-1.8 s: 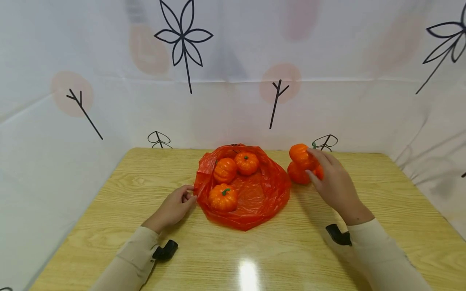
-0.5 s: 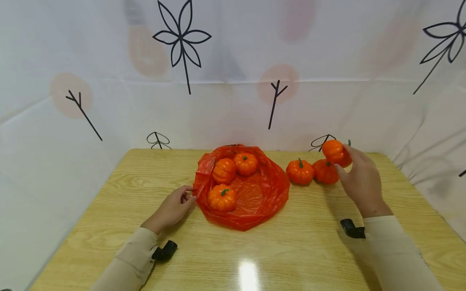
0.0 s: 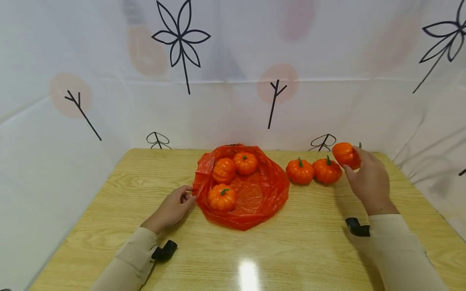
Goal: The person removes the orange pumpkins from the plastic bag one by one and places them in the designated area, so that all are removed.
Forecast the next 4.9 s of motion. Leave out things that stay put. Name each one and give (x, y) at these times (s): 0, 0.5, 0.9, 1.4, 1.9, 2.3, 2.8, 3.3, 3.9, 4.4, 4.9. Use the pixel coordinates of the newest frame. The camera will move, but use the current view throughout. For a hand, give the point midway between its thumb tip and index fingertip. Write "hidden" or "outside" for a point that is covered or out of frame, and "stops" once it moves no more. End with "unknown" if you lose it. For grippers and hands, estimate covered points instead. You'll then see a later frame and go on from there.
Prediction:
small orange pumpkin: (347, 156) (351, 162) (352, 165) (352, 168) (352, 169) (351, 170) (350, 172) (349, 173) (353, 174) stops
right hand: (359, 156) (363, 162) (364, 166) (364, 168) (362, 167) (360, 170) (358, 173) (355, 166) (330, 166) (297, 175) (275, 180)

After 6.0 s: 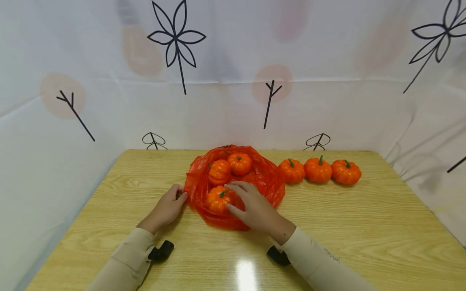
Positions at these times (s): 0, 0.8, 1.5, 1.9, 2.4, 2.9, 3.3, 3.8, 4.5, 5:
small orange pumpkin: (221, 200) (221, 200) (220, 204) (218, 205) (218, 205) (218, 205) (218, 205) (220, 202) (232, 195) (240, 192)
right hand: (231, 198) (230, 203) (228, 206) (225, 207) (225, 207) (225, 206) (225, 208) (229, 205) (241, 199) (250, 197)

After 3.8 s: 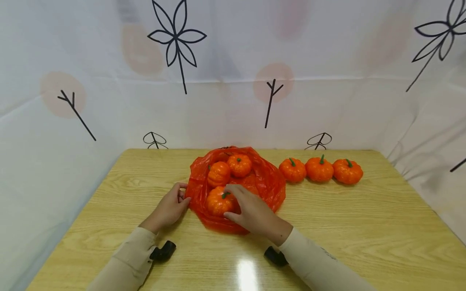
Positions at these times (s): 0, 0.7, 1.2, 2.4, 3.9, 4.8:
small orange pumpkin: (221, 201) (232, 195) (240, 192) (271, 183) (295, 181) (302, 181)
right hand: (229, 205) (242, 199) (250, 197) (280, 186) (306, 182) (313, 182)

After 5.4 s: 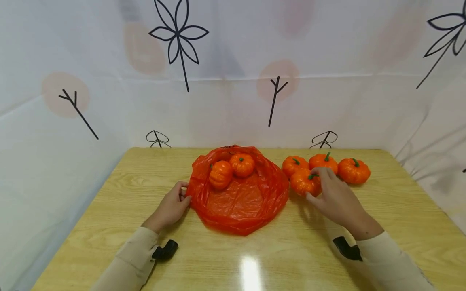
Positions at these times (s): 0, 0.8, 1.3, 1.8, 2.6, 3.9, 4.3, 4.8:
right hand: (318, 184) (320, 186) (322, 184) (319, 179) (295, 178) (260, 172) (246, 173) (236, 179)

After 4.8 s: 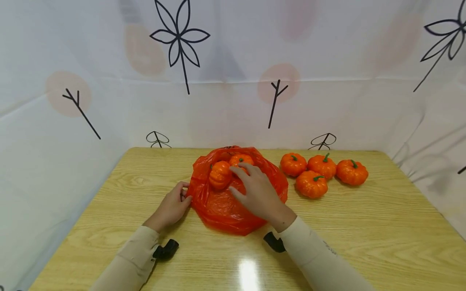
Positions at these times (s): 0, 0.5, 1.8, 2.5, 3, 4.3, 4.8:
small orange pumpkin: (221, 175) (221, 175) (222, 176) (225, 176) (223, 178) (259, 187) (287, 187)
right hand: (236, 180) (230, 181) (224, 178) (228, 181) (223, 179) (264, 188) (293, 187)

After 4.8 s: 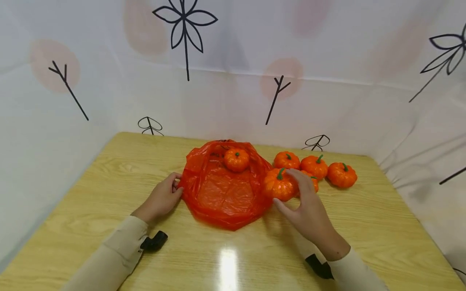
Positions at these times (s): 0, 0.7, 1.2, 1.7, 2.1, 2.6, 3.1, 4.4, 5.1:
small orange pumpkin: (280, 185) (315, 175) (331, 175) (339, 178) (336, 180) (335, 182) (334, 185) (331, 189) (331, 188)
right hand: (287, 186) (325, 174) (341, 171) (348, 172) (346, 176) (345, 178) (344, 182) (340, 185) (339, 184)

